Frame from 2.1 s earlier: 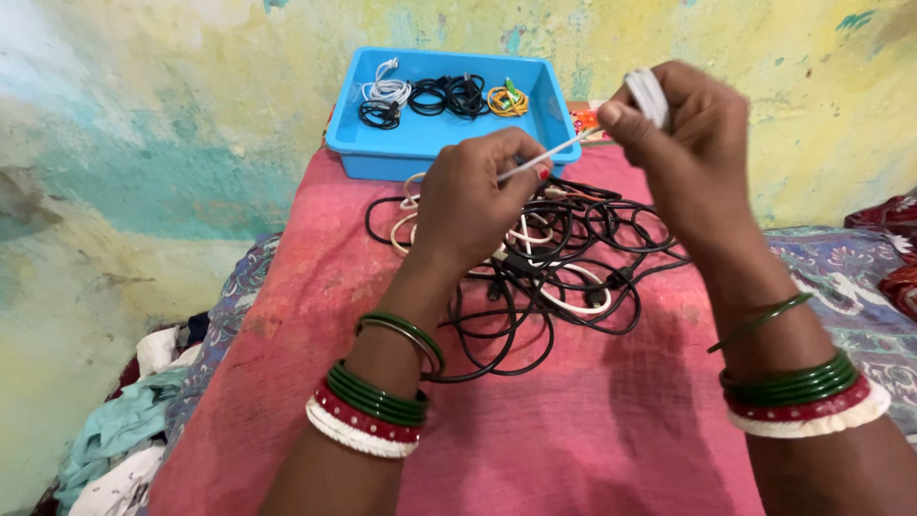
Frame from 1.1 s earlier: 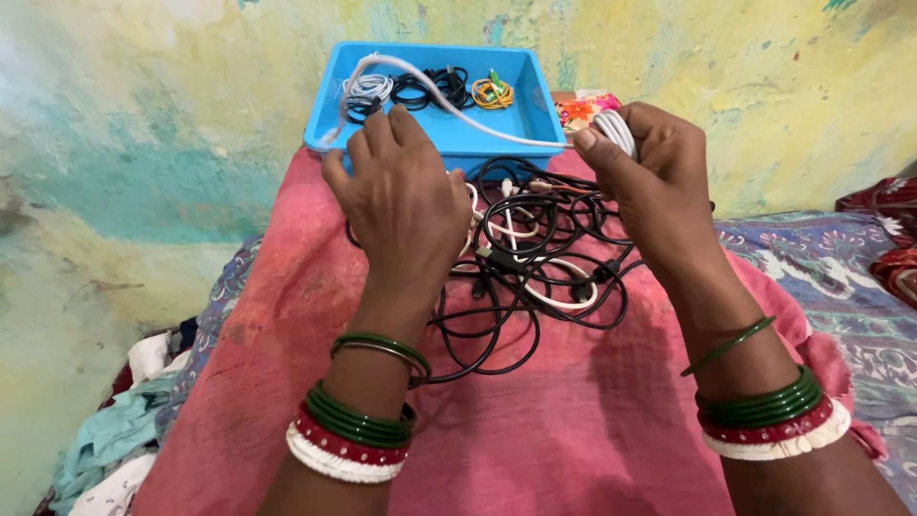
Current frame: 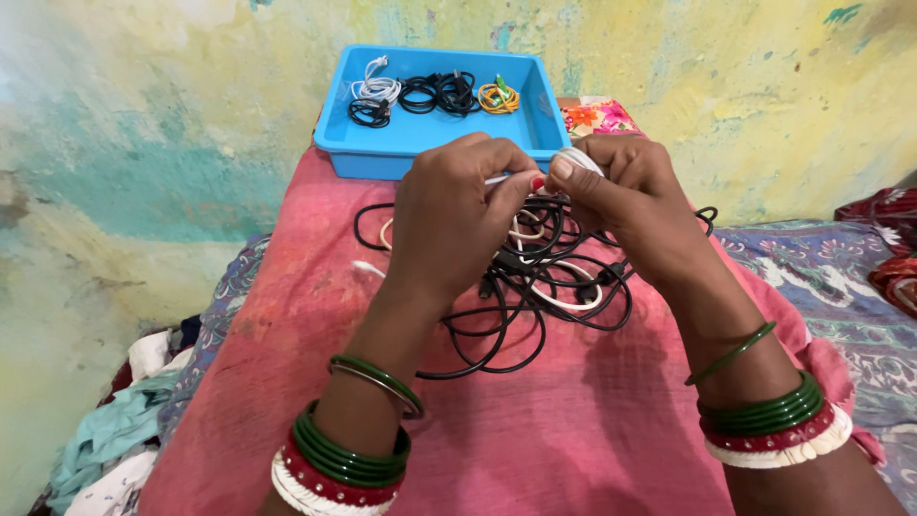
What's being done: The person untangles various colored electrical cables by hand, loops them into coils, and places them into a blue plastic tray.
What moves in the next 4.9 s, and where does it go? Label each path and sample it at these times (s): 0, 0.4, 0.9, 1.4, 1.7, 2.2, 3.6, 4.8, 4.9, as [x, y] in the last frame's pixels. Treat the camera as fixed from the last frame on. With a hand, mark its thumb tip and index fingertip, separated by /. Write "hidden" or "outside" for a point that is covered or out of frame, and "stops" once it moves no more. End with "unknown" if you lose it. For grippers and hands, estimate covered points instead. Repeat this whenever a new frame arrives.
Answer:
white charging cable: [577, 163] [557, 178] [563, 139] [519, 88] [436, 99] [427, 60] [545, 189] stops
left hand: [536, 176]/[525, 177] [545, 171]/[548, 193] [548, 129]/[555, 171] [468, 63]/[492, 108] [368, 73]/[407, 124] [339, 7]/[382, 84] [527, 137]/[522, 181] [527, 141]/[503, 177] [526, 146]/[507, 180]
right hand: [557, 164]/[562, 198] [582, 162]/[558, 212] [595, 112]/[558, 160] [516, 193]/[487, 216] [541, 196]/[527, 236] [475, 247]/[468, 261] [551, 164]/[542, 177] [550, 192]/[539, 190] [553, 190]/[542, 179]

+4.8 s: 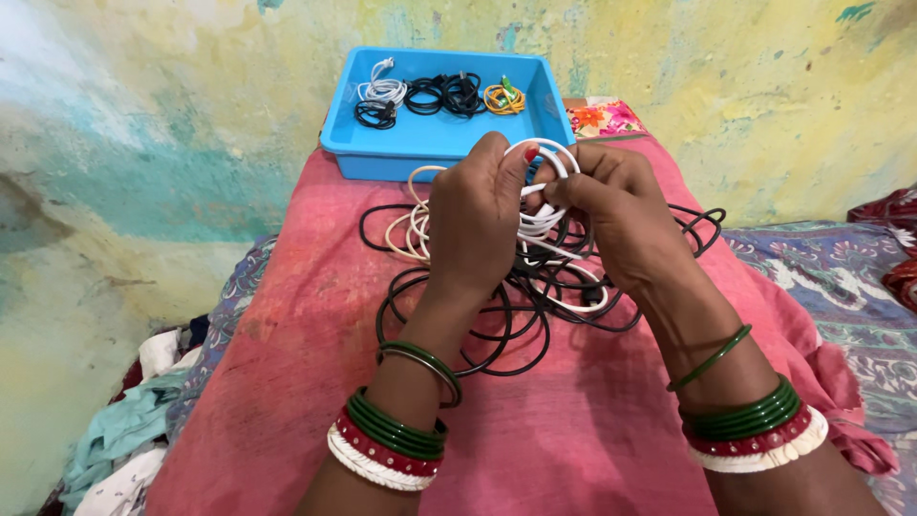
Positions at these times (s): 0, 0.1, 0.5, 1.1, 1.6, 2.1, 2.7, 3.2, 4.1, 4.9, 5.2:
white charging cable: [543, 186] [545, 186] [552, 184] [538, 194] [549, 209] [591, 234] [561, 230] [557, 220] [510, 204] [501, 205] [501, 207]
left hand: [528, 140]/[504, 176] [527, 145]/[508, 179] [528, 146]/[525, 186] [511, 148]/[524, 191] [532, 159]/[521, 195] [599, 191]/[568, 209] [549, 177]/[555, 185] [551, 179]/[536, 216] [497, 187]/[488, 204] [485, 185]/[475, 204] [483, 188]/[484, 188]
right hand: [551, 191]/[540, 189] [554, 189]/[543, 178] [547, 195]/[548, 133] [533, 174]/[542, 159] [548, 140]/[556, 122] [573, 101]/[598, 107] [536, 217]/[515, 192] [543, 217]/[528, 203] [507, 199]/[507, 179] [510, 206]/[514, 174] [505, 219]/[506, 175]

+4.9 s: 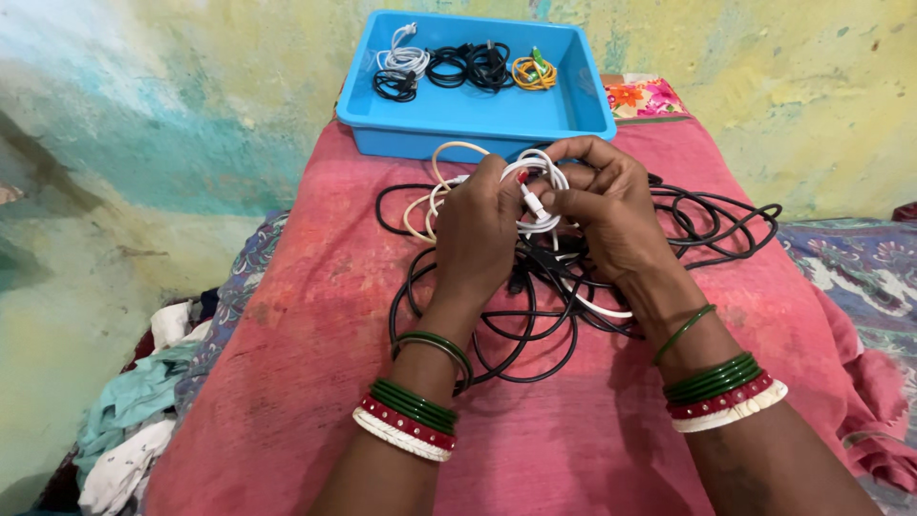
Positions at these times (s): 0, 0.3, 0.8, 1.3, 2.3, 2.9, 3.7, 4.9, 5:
white charging cable: [533, 192] [533, 195] [529, 195] [538, 217] [562, 192] [553, 195] [550, 120] [531, 71] [525, 69]
left hand: [517, 169]/[504, 190] [515, 173]/[515, 172] [509, 172]/[506, 188] [519, 185]/[523, 208] [541, 191]/[533, 195] [510, 169]/[515, 153] [511, 82]/[520, 113] [413, 14]/[414, 53] [406, 17]/[416, 55]
right hand: [543, 194]/[550, 158] [537, 208]/[541, 159] [521, 208]/[527, 154] [538, 175]/[523, 176] [567, 152]/[562, 161] [568, 148]/[561, 178] [558, 72]/[557, 108] [545, 39]/[544, 59] [538, 36]/[538, 56]

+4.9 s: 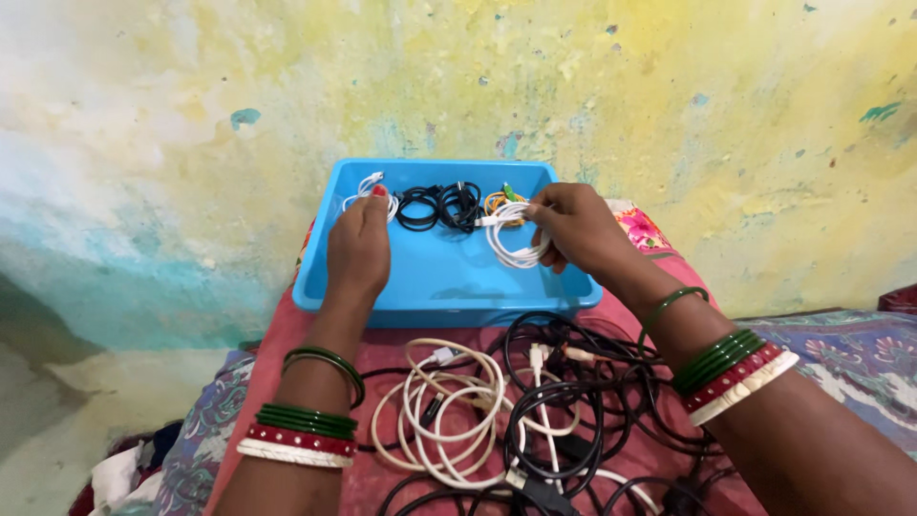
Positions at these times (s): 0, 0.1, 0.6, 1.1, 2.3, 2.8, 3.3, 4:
white charging cable: [516, 235] [509, 233] [476, 245] [426, 259] [415, 247] stops
cream cable: [447, 413] [447, 413] [447, 413] [447, 413] [447, 413] [447, 413] [447, 413] [483, 398]
left hand: [378, 190]/[382, 222] [371, 188]/[385, 220] [342, 208]/[361, 226] [380, 210]/[391, 228] [406, 230]/[403, 266] [406, 230]/[401, 265] [430, 235]/[439, 244] [506, 416]/[480, 385]
right hand: [529, 208]/[531, 227] [521, 205]/[522, 223] [486, 219]/[490, 231] [434, 246]/[437, 257] [502, 243]/[496, 238] [492, 243]/[487, 245] [488, 305]/[475, 304] [499, 384]/[481, 368]

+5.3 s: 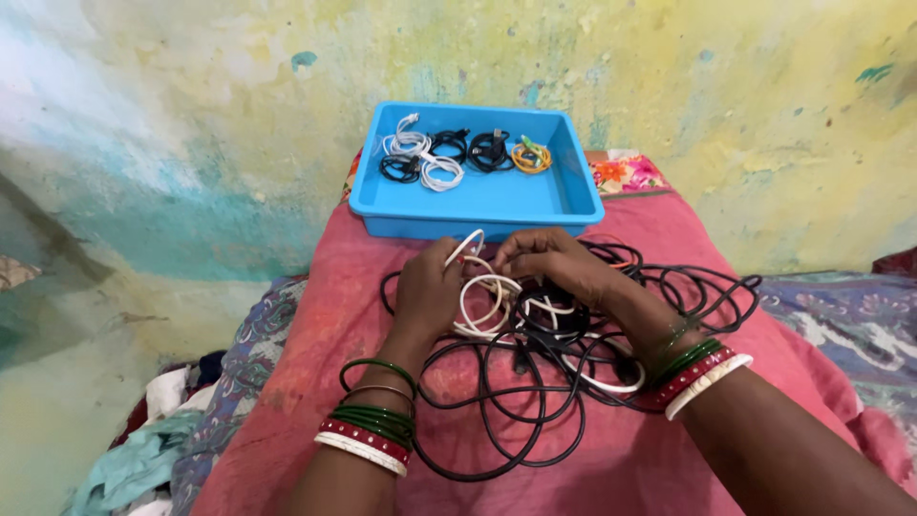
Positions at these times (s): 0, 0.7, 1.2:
tangled black cables: [562, 344] [561, 344] [569, 322]
right hand: [508, 272]/[499, 272] [513, 309]/[515, 305] [567, 248]/[575, 252]

